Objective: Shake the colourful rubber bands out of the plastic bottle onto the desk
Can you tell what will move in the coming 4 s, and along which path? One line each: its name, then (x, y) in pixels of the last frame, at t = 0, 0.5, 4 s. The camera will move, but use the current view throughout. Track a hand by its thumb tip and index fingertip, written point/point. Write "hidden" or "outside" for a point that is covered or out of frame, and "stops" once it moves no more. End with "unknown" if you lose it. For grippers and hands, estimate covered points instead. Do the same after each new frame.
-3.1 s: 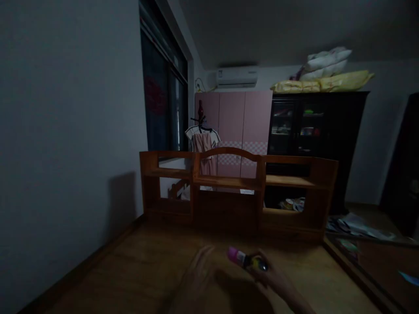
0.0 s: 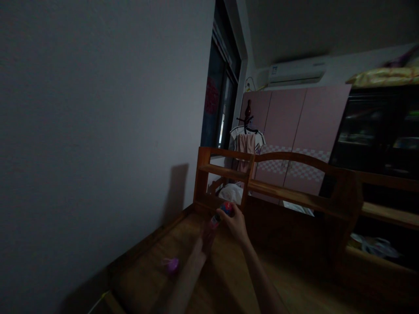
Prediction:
clear plastic bottle: (219, 217) (209, 213) (217, 213)
bunch of colourful rubber bands: (219, 219) (208, 216) (216, 215)
right hand: (221, 211)/(224, 206) (207, 208)/(209, 205) (216, 207)/(219, 205)

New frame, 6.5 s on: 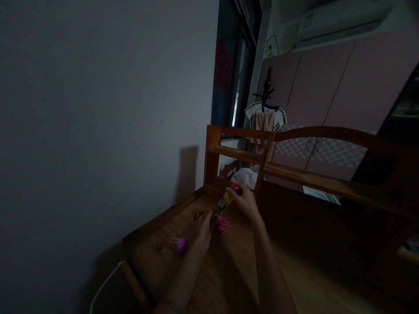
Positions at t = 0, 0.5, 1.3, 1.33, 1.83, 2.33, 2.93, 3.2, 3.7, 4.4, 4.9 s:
right hand: (230, 189)/(231, 186) (221, 193)/(223, 194) (224, 192)/(225, 185) (225, 192)/(226, 185) (225, 193)/(226, 183) (232, 190)/(233, 183) (220, 192)/(223, 191) (221, 192)/(223, 188) (220, 196)/(221, 184) (225, 190)/(226, 187) (226, 192)/(226, 185)

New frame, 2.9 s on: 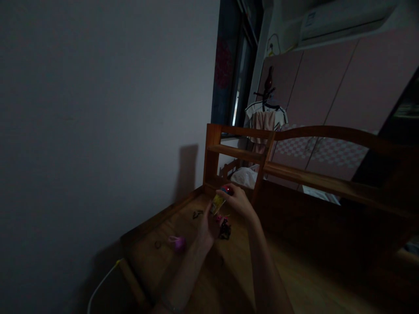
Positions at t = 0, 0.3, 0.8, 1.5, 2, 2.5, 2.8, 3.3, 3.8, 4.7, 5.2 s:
bunch of colourful rubber bands: (219, 201) (220, 201) (220, 204) (219, 202) (222, 205) (220, 216) (220, 218) (225, 233) stops
right hand: (220, 191)/(222, 191) (221, 191)/(222, 187) (220, 195)/(221, 183) (224, 189)/(225, 186) (226, 191)/(226, 184) (226, 192)/(226, 181) (227, 190)/(228, 179) (224, 192)/(224, 189) (227, 188)/(230, 176) (220, 190)/(224, 182) (221, 189)/(226, 182)

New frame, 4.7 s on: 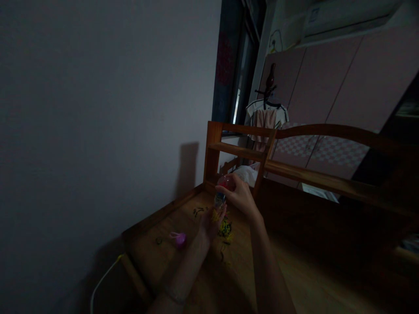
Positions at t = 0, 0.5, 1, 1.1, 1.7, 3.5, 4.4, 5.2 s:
right hand: (219, 187)/(224, 179) (221, 186)/(226, 179) (226, 182)/(231, 177) (228, 180)/(233, 177) (225, 186)/(227, 185) (229, 181)/(233, 176) (220, 186)/(223, 184) (225, 184)/(228, 175)

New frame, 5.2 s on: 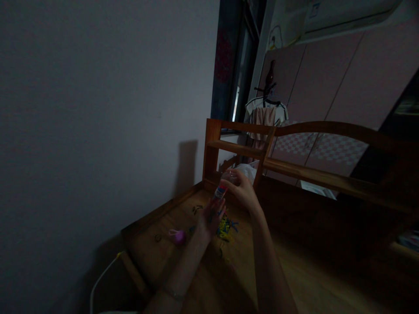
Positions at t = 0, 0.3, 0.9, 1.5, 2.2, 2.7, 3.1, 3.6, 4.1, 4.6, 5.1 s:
right hand: (224, 181)/(227, 172) (225, 180)/(228, 171) (226, 178)/(230, 171) (221, 183)/(223, 183) (219, 183)/(222, 174) (220, 186)/(221, 173) (219, 185)/(220, 183) (223, 182)/(224, 174) (223, 182)/(225, 172) (220, 184)/(221, 181) (222, 182)/(224, 173)

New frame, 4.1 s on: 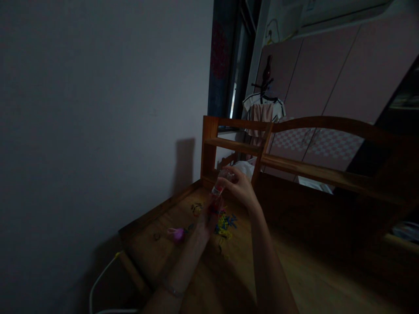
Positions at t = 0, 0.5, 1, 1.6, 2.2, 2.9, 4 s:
right hand: (221, 179)/(223, 170) (218, 182)/(219, 179) (221, 179)/(222, 170) (225, 176)/(227, 167) (226, 175)/(229, 168) (231, 171)/(234, 172) (232, 170)/(235, 169)

